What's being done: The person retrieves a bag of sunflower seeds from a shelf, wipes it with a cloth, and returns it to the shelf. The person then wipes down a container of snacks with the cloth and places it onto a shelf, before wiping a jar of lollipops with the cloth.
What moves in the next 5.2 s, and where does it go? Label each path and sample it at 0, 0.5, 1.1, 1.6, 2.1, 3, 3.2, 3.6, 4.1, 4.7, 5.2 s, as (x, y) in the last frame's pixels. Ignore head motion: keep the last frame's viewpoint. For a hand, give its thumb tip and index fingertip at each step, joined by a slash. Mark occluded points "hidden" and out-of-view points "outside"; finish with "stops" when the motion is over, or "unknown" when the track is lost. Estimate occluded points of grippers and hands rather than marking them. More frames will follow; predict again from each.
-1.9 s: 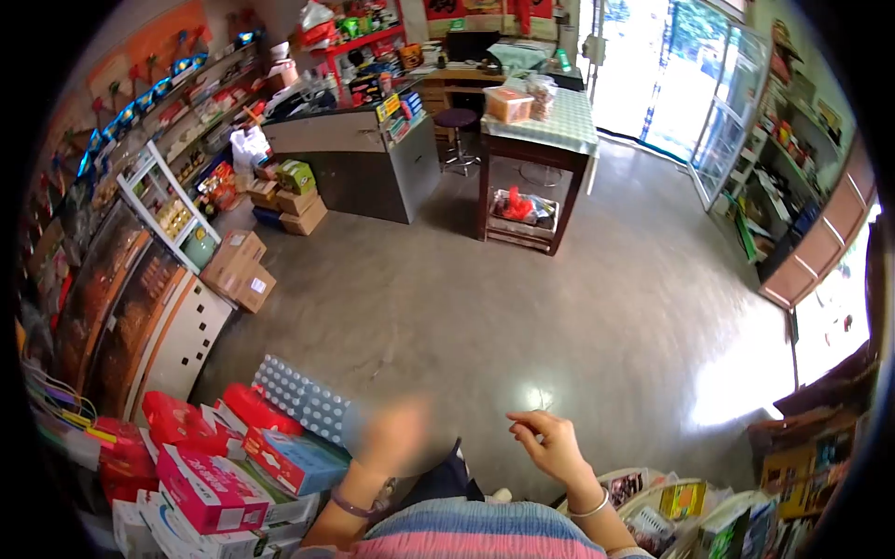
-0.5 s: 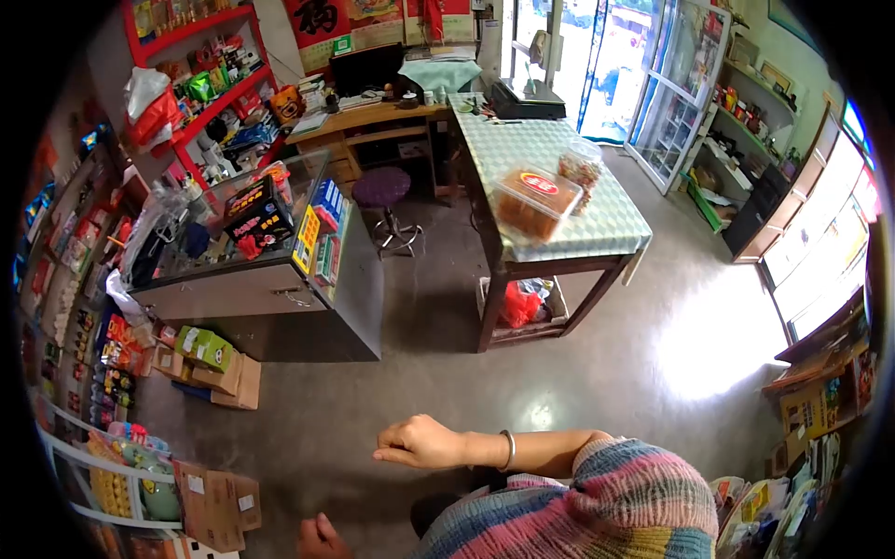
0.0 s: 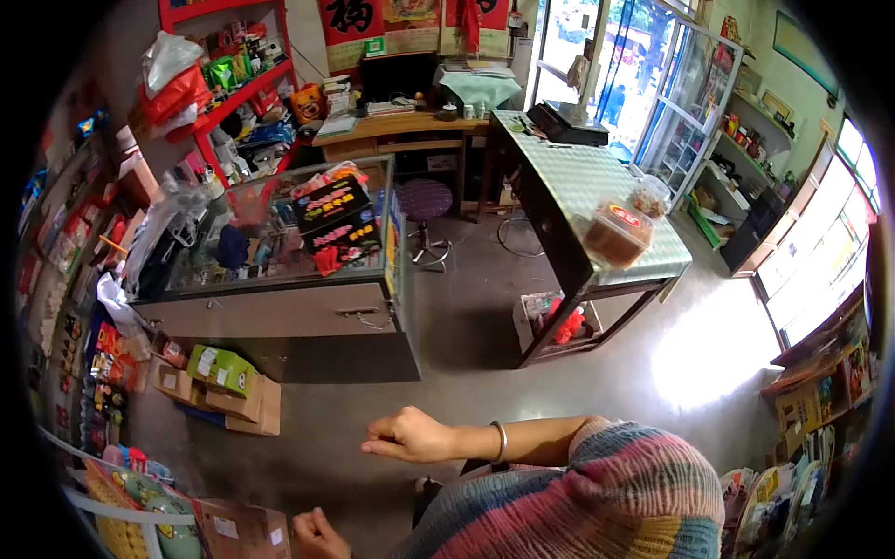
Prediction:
dark blue cloth: (232, 247) (232, 247) (220, 242) (250, 347) (425, 340) (655, 253) (644, 204) (630, 202) (646, 216) (624, 215) (655, 231)
left hand: (316, 507)/(319, 516) (235, 463)/(234, 460) (206, 383)/(208, 387) (233, 355)/(258, 343) (397, 352)/(402, 333) (589, 243)/(584, 227) (588, 221)/(584, 207) (593, 216)/(592, 209) (593, 214)/(592, 209) (591, 213)/(592, 207) (606, 204)/(598, 196)
right hand: (372, 450)/(379, 445) (243, 353)/(245, 355) (226, 250)/(224, 239) (267, 370)/(238, 339) (442, 339)/(436, 310) (665, 255)/(665, 242) (648, 217)/(650, 196) (604, 198)/(605, 179) (646, 225)/(647, 210) (625, 232)/(618, 216) (662, 235)/(660, 218)

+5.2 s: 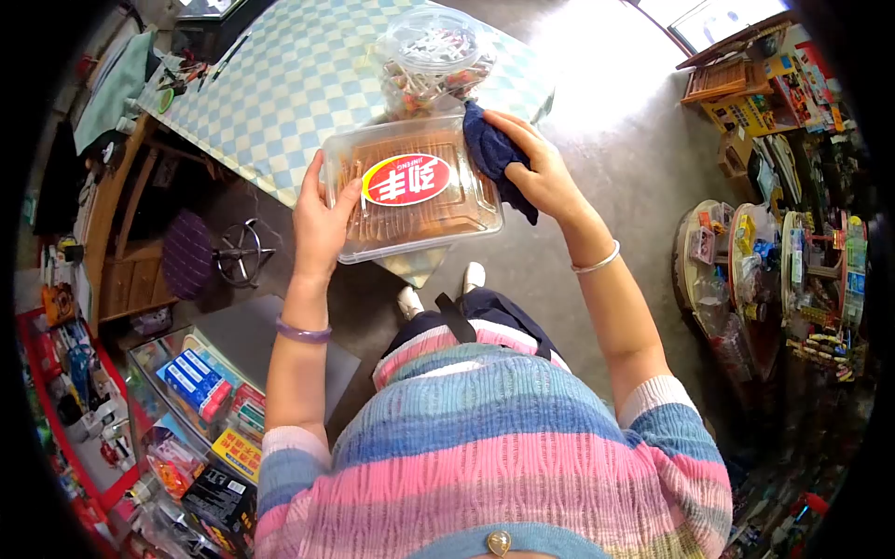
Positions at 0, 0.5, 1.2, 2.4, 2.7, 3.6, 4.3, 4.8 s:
dark blue cloth: (494, 154) (540, 268) (395, 306) (314, 183) (326, 247) (372, 151) (317, 141) (293, 175)
clear rectangular snack container with red label: (410, 186) (411, 185) (418, 186) (431, 183) (445, 207) (442, 218) (430, 231) (432, 231)
left hand: (350, 184)/(322, 159) (343, 185)/(324, 164) (350, 198)/(329, 174) (323, 182)/(312, 170) (331, 230)/(340, 215) (402, 121)/(385, 118) (311, 122)/(313, 115) (249, 179)/(271, 164)
right hand: (516, 167)/(490, 119) (563, 283)/(535, 239) (415, 325)/(381, 290) (487, 153)/(486, 133) (485, 150)/(474, 132) (465, 146)/(445, 135) (436, 158)/(417, 149) (456, 164)/(442, 151)

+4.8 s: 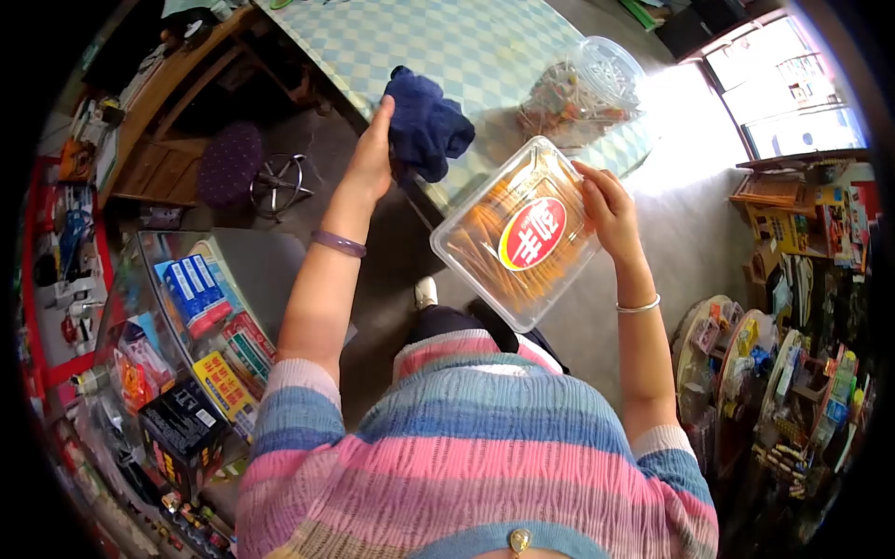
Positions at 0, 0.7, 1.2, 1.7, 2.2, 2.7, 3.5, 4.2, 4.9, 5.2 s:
dark blue cloth: (425, 123) (426, 132) (409, 130) (384, 188) (476, 176) (492, 189) (509, 183) (509, 183) hidden hidden
clear rectangular snack container with red label: (522, 232) (501, 248) (413, 261) (338, 248) (375, 165) (367, 172) (516, 309) (676, 483) (712, 488) (710, 492)
left hand: (378, 104)/(398, 103) (453, 265)/(449, 221) (349, 296)/(369, 251) (278, 291)/(313, 242) (301, 239)/(362, 188) (279, 224)/(353, 171) (448, 324)/(449, 243) (655, 510)/(711, 454) (722, 471)/(730, 450) (724, 478)/(727, 467)
right hand: (587, 184)/(576, 167) (587, 234)/(581, 222) (424, 139)/(421, 99) (400, 220)/(375, 162) (423, 278)/(415, 261) (493, 233)/(479, 213) (607, 344)/(599, 316) (648, 505)/(661, 497) (718, 494)/(724, 489) (717, 495)/(714, 497)

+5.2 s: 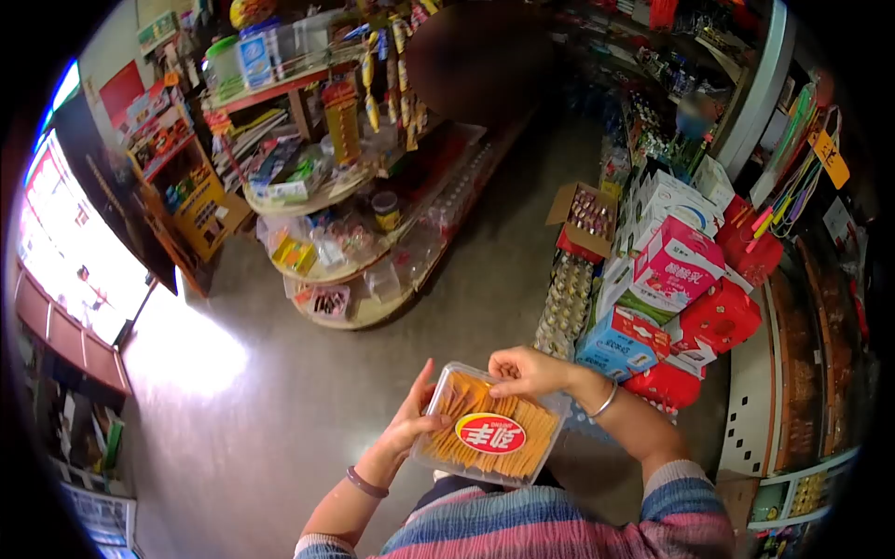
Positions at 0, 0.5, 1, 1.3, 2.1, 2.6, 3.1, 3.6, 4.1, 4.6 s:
clear rectangular snack container with red label: (491, 426) (554, 224) (557, 101) (528, 37) (446, 0) (438, 14) (439, 13) (449, 9) hidden hidden
left hand: (447, 421)/(431, 362) (529, 195)/(518, 185) (537, 132)/(511, 118) (534, 72)/(513, 45) outside (426, 3)/(412, 1) (427, 3)/(415, 2) (466, 40)/(464, 29) (494, 94)/(480, 91) (515, 182)/(498, 193)
right hand: (491, 395)/(499, 383) (564, 209)/(569, 211) (584, 99)/(582, 98) (553, 34)/(544, 33) outside (453, 8)/(446, 10) (443, 7)/(435, 4) (464, 11)/(463, 3) (468, 116)/(465, 131) (508, 216)/(520, 237)

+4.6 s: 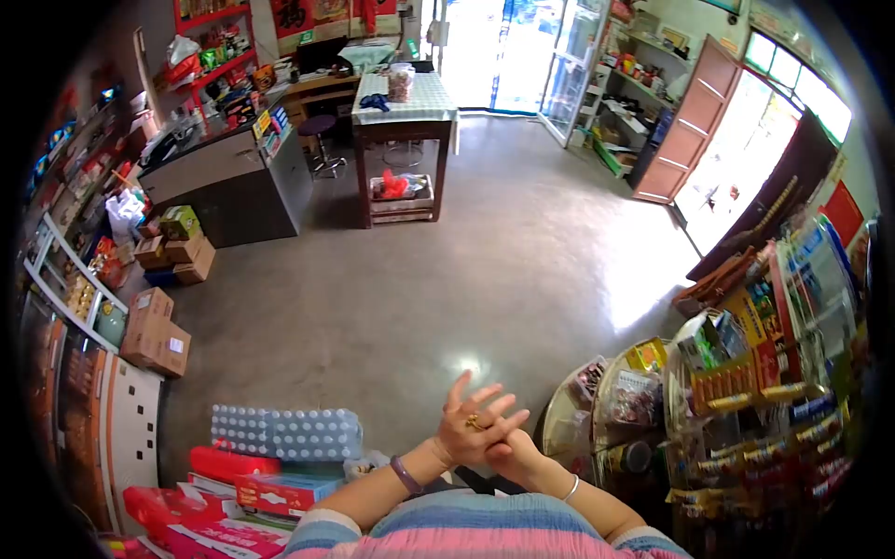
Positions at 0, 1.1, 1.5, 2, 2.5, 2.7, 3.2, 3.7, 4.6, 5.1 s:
dark blue cloth: (373, 102) (373, 102) (373, 102) (373, 96) (406, 82) (419, 54) (396, 66) (414, 78) stops
left hand: (515, 448)/(523, 414) (362, 191)/(353, 175) (350, 135)/(342, 121) (347, 115)/(338, 106) (365, 86)/(357, 77) (389, 76)/(383, 62) (400, 72)/(393, 64) (401, 76)/(390, 62) (393, 77)/(392, 68) (408, 82)/(394, 72)
right hand: (491, 414)/(462, 411) (418, 149)/(409, 154) (385, 109)/(382, 111) (373, 100)/(368, 93) (409, 68)/(405, 71) (414, 48)/(415, 48) (397, 66)/(395, 62) (415, 68)/(413, 67) (415, 72)/(416, 67) (412, 77)/(416, 71)

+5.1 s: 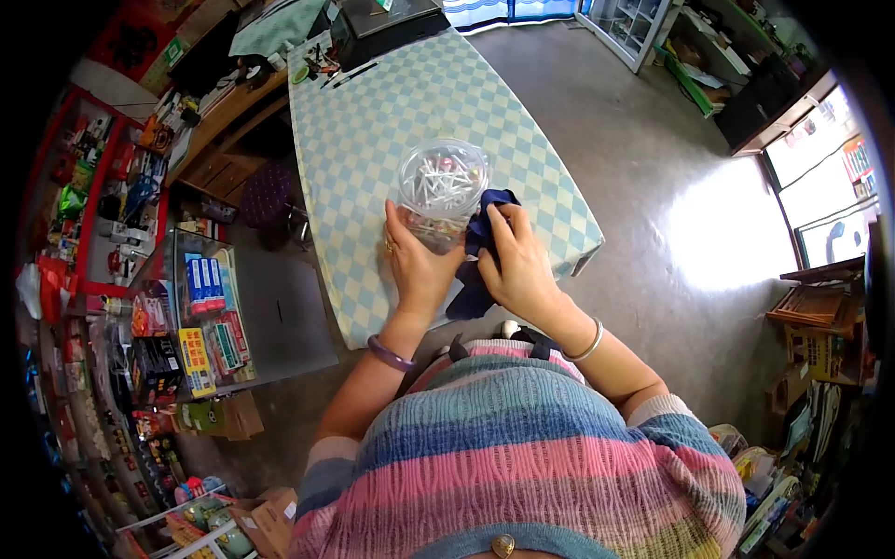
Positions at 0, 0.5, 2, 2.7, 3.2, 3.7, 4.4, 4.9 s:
dark blue cloth: (482, 245) (520, 217) (556, 215) (559, 195) (518, 275) (568, 243) (499, 222) (507, 257)
clear jar of lollipops: (442, 193) (460, 193) (486, 185) (507, 251) (523, 184) (506, 186) (397, 247) (453, 195)
left hand: (466, 241)/(391, 202) (473, 274)/(434, 223) (510, 198)/(469, 126) (503, 207)/(436, 72) (458, 160)/(365, 77) (547, 254)/(412, 102) (407, 275)/(283, 199) (445, 219)/(327, 109)
right hand: (487, 250)/(491, 204) (508, 259)/(508, 216) (555, 227)/(561, 206) (533, 154)/(494, 147) (530, 206)/(494, 184) (536, 202)/(517, 170) (507, 207)/(511, 188) (525, 253)/(532, 247)

